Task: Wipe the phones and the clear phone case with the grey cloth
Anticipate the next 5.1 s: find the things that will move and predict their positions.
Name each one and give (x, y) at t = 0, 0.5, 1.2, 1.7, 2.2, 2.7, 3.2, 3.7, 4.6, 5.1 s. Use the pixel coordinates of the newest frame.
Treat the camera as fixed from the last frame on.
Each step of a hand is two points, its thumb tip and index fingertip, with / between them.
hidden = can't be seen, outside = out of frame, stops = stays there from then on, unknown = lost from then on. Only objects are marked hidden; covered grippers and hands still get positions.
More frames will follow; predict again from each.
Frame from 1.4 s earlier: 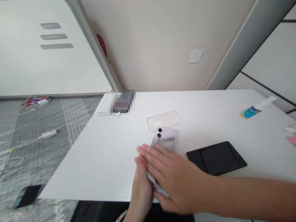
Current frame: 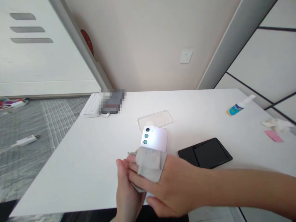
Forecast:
grey cloth: (150, 163) (154, 132) (154, 132) (154, 137) (159, 128) (165, 118) (152, 143) (151, 144) (143, 160) (140, 159)
lavender phone with black screen: (153, 146) (151, 166) (149, 165) (144, 170) (148, 158) (156, 154) (151, 161) (146, 162) (151, 153) (152, 152)
left hand: (121, 153)/(141, 151) (122, 155)/(144, 150) (119, 157)/(143, 149) (119, 156)/(138, 154) (140, 160)/(142, 146) (141, 173)/(158, 153) (149, 175)/(146, 149) (148, 173)/(126, 146) (143, 173)/(123, 144) (143, 170)/(121, 145)
right hand: (144, 187)/(128, 160) (146, 162)/(133, 142) (144, 174)/(132, 144) (143, 177)/(131, 151) (160, 136)/(147, 137) (170, 105)/(166, 119) (154, 140)/(151, 137) (148, 202)/(147, 153) (143, 212)/(144, 161) (140, 215)/(135, 170)

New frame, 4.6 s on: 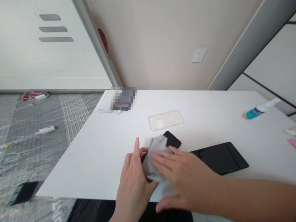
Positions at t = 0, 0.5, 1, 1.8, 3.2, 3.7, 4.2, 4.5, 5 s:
grey cloth: (155, 157) (152, 155) (157, 152) (171, 142) (155, 155) (161, 139) (155, 154) (164, 149) (181, 124)
lavender phone with black screen: (163, 151) (164, 150) (163, 151) (160, 157) (163, 150) (160, 157) (166, 150) (160, 161) (164, 157)
left hand: (154, 170)/(138, 140) (154, 167)/(136, 141) (161, 168)/(139, 139) (162, 168)/(142, 139) (160, 169)/(145, 140) (162, 168)/(145, 139) (159, 168)/(146, 139) (160, 167)/(146, 139) (159, 168)/(152, 142)
right hand: (157, 207)/(156, 159) (154, 210)/(148, 166) (161, 193)/(160, 160) (158, 179)/(167, 150) (164, 178)/(161, 173) (165, 167)/(161, 160) (167, 198)/(157, 167) (167, 195)/(162, 162) (194, 119)/(191, 121)

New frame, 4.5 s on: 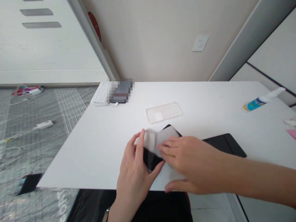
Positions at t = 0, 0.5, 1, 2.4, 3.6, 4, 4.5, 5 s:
grey cloth: (161, 141) (179, 115) (172, 126) (165, 121) (161, 134) (152, 144) stops
lavender phone with black screen: (157, 152) (161, 148) (131, 145) (134, 136) stops
clear phone case: (164, 113) (164, 113) (157, 119) (162, 144) (160, 141) (162, 138) stops
left hand: (157, 159)/(142, 131) (157, 159)/(149, 134) (131, 156)/(126, 138) (160, 162)/(151, 142) (161, 160)/(150, 144) (159, 160)/(149, 149) stops
right hand: (163, 184)/(160, 154) (193, 110)/(189, 113) (180, 118)/(170, 120) (167, 134)/(161, 135) (174, 139)/(171, 146) (167, 160)/(157, 164) (167, 162)/(153, 161) (164, 164)/(154, 162)

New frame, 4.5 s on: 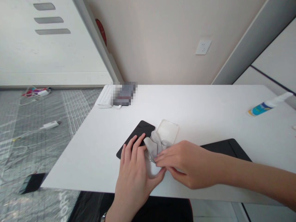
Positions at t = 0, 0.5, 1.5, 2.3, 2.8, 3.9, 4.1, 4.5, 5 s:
grey cloth: (155, 145) (154, 146) (156, 146) (164, 121) (162, 126) (155, 145) (161, 128) (156, 146) (160, 134)
clear phone case: (163, 141) (162, 141) (162, 141) (161, 145) (161, 146) (162, 142) (162, 145) (162, 145) (155, 146)
left hand: (160, 163)/(151, 151) (160, 164)/(150, 150) (163, 164)/(151, 150) (162, 163)/(151, 149) (161, 163)/(150, 148) (160, 164)/(151, 150) (160, 163)/(151, 148) (162, 165)/(150, 146) (147, 165)/(149, 156)
right hand: (169, 167)/(155, 165) (166, 169)/(156, 167) (161, 176)/(162, 167) (166, 143)/(166, 137) (163, 153)/(164, 142) (162, 166)/(163, 155) (172, 146)/(161, 144) (167, 147)/(159, 153) (172, 135)/(156, 128)

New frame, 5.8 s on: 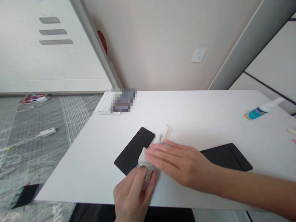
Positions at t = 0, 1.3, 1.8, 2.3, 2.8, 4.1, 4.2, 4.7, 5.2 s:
grey cloth: (148, 157) (167, 144) (172, 126) (167, 137) (157, 163) (167, 131) (173, 130) (172, 130) (155, 158)
clear phone case: (157, 152) (165, 157) (167, 154) (166, 156) (168, 150) (165, 154) (165, 153) (164, 155) (167, 150)
left hand: (150, 173)/(152, 174) (168, 179)/(154, 152) (169, 178)/(152, 147) (167, 174)/(153, 145) (169, 176)/(153, 147) (169, 173)/(149, 143) stops
right hand: (163, 166)/(148, 158) (167, 149)/(171, 150) (171, 136)/(172, 138) (169, 146)/(171, 150) (161, 161)/(162, 162) (176, 143)/(174, 148) (177, 142)/(177, 148) (180, 142)/(177, 146) (165, 166)/(165, 166)

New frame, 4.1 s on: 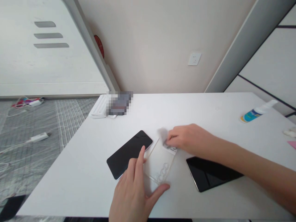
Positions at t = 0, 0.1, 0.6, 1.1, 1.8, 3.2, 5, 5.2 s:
grey cloth: (163, 136) (169, 134) (169, 134) (151, 164) (163, 143) (153, 161) (133, 175) (161, 129)
clear phone case: (160, 160) (161, 159) (160, 161) (163, 156) (160, 161) (162, 157) hidden (153, 156)
right hand: (172, 148)/(170, 153) (174, 146)/(173, 153) (177, 146)/(173, 151) (161, 173)/(161, 173) (164, 155)/(166, 155) (163, 166)/(163, 169) (156, 182)/(139, 173) (163, 149)/(151, 141)

